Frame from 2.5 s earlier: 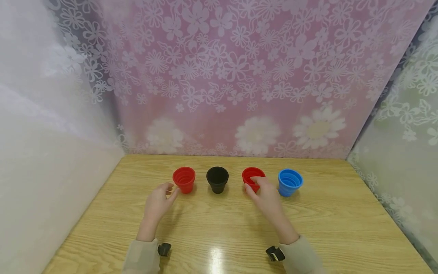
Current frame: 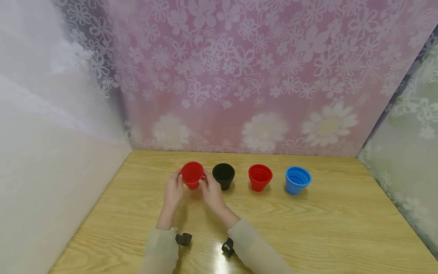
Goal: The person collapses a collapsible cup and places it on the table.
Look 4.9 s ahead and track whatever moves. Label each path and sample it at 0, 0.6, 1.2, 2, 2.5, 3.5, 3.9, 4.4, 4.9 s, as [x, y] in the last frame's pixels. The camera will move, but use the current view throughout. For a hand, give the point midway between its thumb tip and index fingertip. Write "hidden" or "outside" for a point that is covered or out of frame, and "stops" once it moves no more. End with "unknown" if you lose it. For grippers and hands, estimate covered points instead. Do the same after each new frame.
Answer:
red collapsible cup: [192, 175] [215, 175] [234, 178] [242, 190] [243, 193] [242, 193] [242, 195] [242, 197] [239, 197]
left hand: [187, 172] [207, 170] [227, 171] [234, 177] [236, 179] [241, 180] [242, 181] [242, 183] [240, 184]
right hand: [206, 174] [229, 172] [250, 171] [255, 174] [258, 178] [251, 178] [251, 182] stops

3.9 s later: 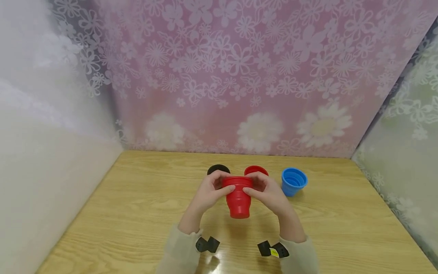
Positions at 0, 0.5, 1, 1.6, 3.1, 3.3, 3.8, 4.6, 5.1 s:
red collapsible cup: [238, 196] [238, 198] [235, 199] [234, 198] [236, 195] [236, 194] [237, 190] [236, 188] [230, 186]
left hand: [238, 182] [238, 184] [236, 185] [234, 182] [233, 182] [233, 181] [231, 181] [231, 180] [227, 177]

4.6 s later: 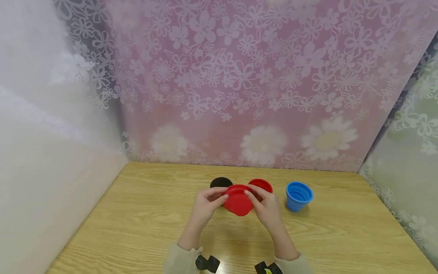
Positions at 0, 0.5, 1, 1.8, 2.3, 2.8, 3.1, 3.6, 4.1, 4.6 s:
red collapsible cup: [238, 200] [232, 198] [229, 196] [235, 192] [235, 191] [234, 192] [234, 193] [237, 195] [237, 200] [237, 202]
left hand: [233, 192] [230, 188] [226, 185] [230, 187] [231, 187] [232, 188] [232, 188] [234, 189] [231, 191] [232, 194]

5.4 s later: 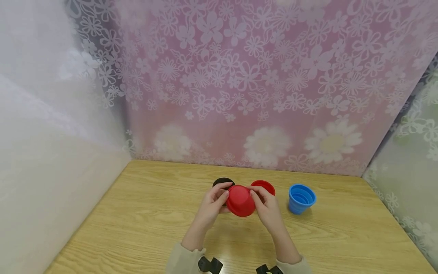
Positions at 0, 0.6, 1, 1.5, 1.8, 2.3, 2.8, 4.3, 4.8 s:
red collapsible cup: [241, 201] [234, 189] [236, 189] [238, 192] [241, 194] [240, 199] [241, 204] [237, 211] [236, 211]
left hand: [236, 188] [228, 181] [230, 183] [230, 186] [232, 191] [236, 196] [240, 192] stops
right hand: [252, 189] [250, 189] [250, 189] [252, 189] [255, 188] [252, 188] [250, 190] [244, 196] [243, 196]

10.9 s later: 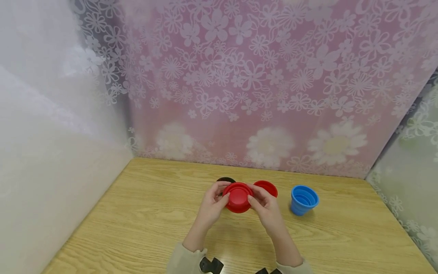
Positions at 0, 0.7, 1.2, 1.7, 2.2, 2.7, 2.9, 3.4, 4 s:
left hand: [236, 188] [240, 191] [235, 187] [237, 187] [234, 189] [235, 198] [236, 196] [233, 184] [232, 185]

